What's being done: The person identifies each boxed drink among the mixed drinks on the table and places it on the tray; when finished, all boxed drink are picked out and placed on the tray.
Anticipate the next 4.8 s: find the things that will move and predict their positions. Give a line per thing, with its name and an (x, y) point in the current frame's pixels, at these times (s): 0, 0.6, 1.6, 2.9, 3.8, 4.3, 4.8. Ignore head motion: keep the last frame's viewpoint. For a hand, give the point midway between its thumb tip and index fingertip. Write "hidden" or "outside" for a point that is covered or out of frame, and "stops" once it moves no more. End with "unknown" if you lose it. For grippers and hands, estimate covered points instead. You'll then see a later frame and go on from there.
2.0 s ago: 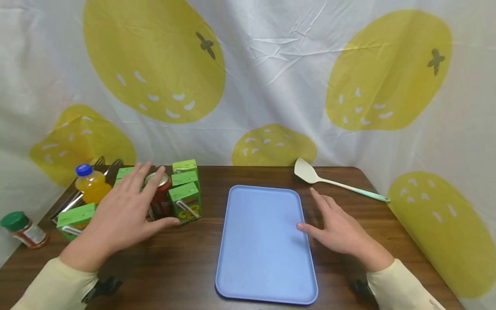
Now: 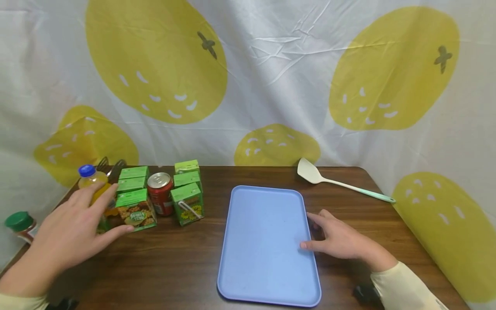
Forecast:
green juice box with straw: (84, 224) (84, 224) (84, 224) (92, 219) (102, 224) (119, 227) (152, 224)
light blue plastic tray: (268, 244) (269, 243) (279, 242) (278, 236) stops
left hand: (136, 204) (121, 211) (116, 214) (105, 217) (127, 221) (144, 229) (171, 229)

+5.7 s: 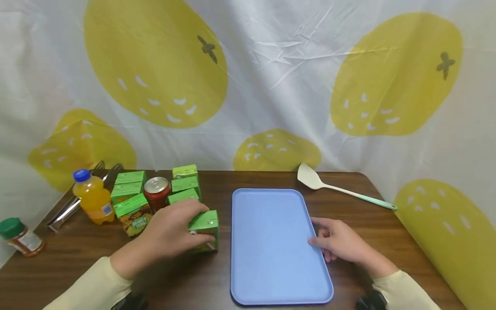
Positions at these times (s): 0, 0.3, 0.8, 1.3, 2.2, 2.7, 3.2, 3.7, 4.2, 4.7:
green juice box with straw: (204, 231) (224, 222) (259, 208) (276, 201) (287, 193) (290, 191) stops
left hand: (217, 224) (235, 215) (266, 202) (284, 194) (293, 187) (295, 185) (296, 183) (290, 178) (281, 177) (257, 181)

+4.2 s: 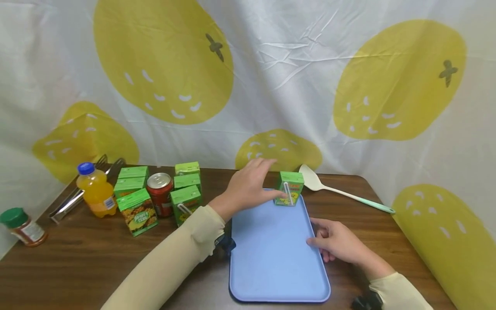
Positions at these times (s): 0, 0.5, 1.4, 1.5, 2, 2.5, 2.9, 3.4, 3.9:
left hand: (282, 177) (258, 180) (210, 189) (210, 189) (209, 189) (207, 190) (201, 198) (196, 200) (194, 204)

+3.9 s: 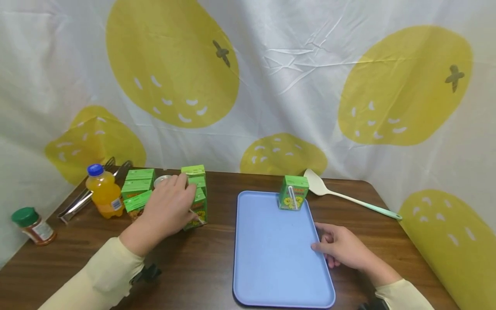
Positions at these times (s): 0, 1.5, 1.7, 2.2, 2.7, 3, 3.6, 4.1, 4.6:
green juice box with straw: (197, 208) (200, 209) (199, 210) (201, 210) (204, 211) (209, 211) (236, 207) (263, 210) (280, 213)
left hand: (199, 206) (200, 203) (198, 203) (200, 204) (209, 202) (214, 199) (240, 195) (264, 199) (281, 202)

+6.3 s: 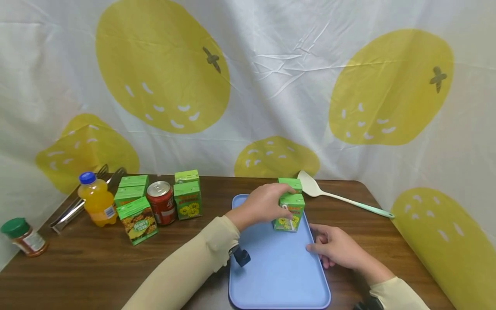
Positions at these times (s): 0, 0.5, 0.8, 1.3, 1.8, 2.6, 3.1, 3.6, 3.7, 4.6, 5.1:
left hand: (294, 202) (295, 201) (295, 203) (295, 201) (293, 201) (275, 197) (252, 192) (230, 184) (226, 183) (203, 183) (199, 191)

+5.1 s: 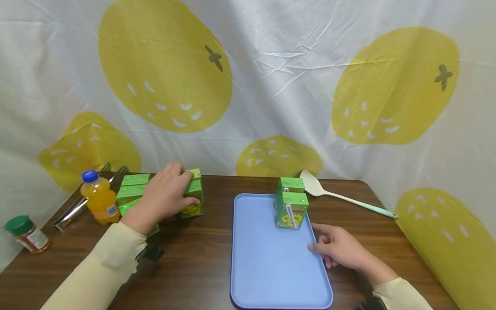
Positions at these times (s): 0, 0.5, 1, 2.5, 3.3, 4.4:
green juice box with yellow flowers: (193, 198) (193, 198) (193, 198) (192, 200) (194, 202) (202, 204)
left hand: (201, 190) (200, 194) (198, 195) (197, 199) (202, 197) (211, 196)

